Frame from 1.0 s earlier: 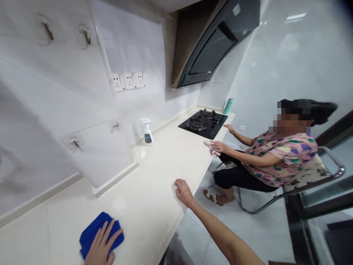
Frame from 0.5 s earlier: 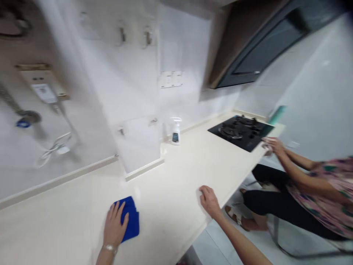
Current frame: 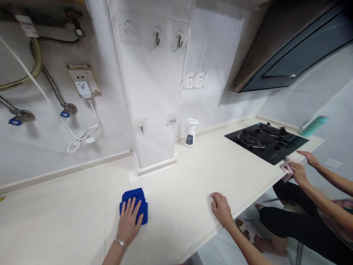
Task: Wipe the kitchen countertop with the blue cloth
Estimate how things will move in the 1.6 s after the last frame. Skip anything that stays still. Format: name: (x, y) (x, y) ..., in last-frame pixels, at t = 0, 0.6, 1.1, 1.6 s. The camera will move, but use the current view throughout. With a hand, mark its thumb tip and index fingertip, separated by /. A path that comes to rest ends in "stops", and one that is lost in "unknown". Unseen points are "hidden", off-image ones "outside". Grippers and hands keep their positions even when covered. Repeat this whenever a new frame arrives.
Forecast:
blue cloth: (134, 206) (125, 187) (126, 165) (126, 167)
left hand: (141, 213)/(141, 200) (133, 188)/(129, 180) (133, 165)/(132, 160) (132, 167)/(131, 162)

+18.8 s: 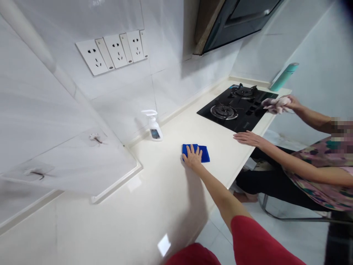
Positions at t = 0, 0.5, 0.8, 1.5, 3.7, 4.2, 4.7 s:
blue cloth: (196, 153) (162, 164) (156, 198) (158, 208) (123, 204) (111, 224) (117, 235)
right hand: (184, 155)/(188, 146) (151, 174)/(151, 162) (145, 219)/(142, 198) (148, 236)/(142, 213) (108, 220)/(109, 203) (96, 255)/(92, 232) (172, 221)/(164, 216)

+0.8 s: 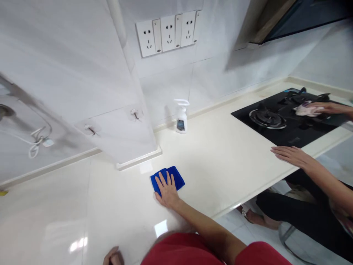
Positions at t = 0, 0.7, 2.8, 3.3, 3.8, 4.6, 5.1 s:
blue cloth: (168, 180) (168, 189) (139, 177) (127, 187) (131, 197) (131, 194) (119, 198)
right hand: (155, 194)/(156, 176) (155, 207)/(154, 188) (126, 184)/(128, 172) (114, 204)/(113, 188) (179, 205)/(172, 198) (183, 210)/(177, 202) (184, 209)/(178, 202)

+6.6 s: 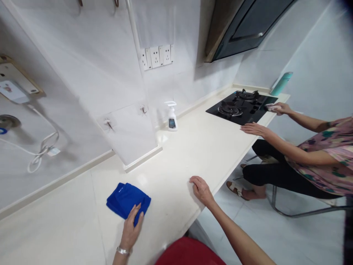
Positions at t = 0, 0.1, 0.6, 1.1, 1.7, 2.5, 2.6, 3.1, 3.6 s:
blue cloth: (129, 202) (128, 202) (123, 199) (122, 198) (113, 190) (113, 192) (114, 192) (114, 192) (112, 184)
left hand: (143, 213)/(142, 206) (143, 217)/(142, 209) (114, 197)/(113, 198) (129, 195)/(123, 188) (123, 188)/(120, 179) unknown
right hand: (196, 186)/(190, 182) (196, 186)/(190, 182) (196, 185)/(190, 182) (196, 185)/(189, 182) (195, 185)/(189, 183) (204, 180)/(201, 172) stops

